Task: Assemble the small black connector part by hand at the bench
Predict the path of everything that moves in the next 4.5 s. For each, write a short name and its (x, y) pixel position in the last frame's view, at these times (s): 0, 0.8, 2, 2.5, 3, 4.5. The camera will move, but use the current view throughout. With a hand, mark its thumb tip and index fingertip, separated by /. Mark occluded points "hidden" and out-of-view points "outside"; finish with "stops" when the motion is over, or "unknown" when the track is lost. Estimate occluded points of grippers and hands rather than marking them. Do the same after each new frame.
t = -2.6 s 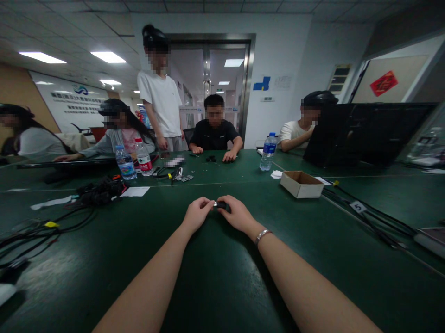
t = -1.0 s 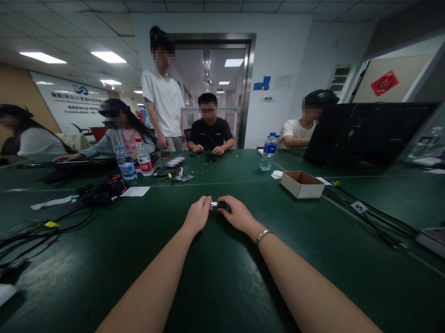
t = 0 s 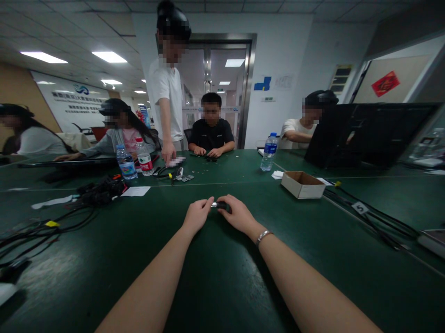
left hand: (213, 198)/(210, 212) (209, 196)/(211, 200) unknown

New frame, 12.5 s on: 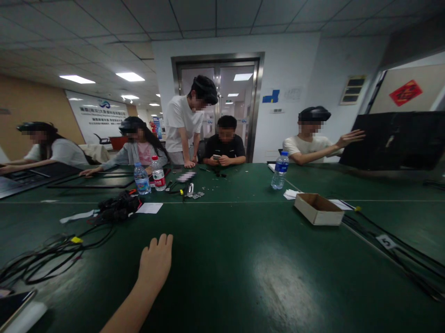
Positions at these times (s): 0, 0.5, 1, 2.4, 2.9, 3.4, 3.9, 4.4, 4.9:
small black connector with silver tip: hidden (214, 235) (228, 231) (235, 230) stops
left hand: (164, 252)/(171, 237) (214, 237)/(218, 233) (228, 224)/(222, 218) (228, 231)/(228, 229) stops

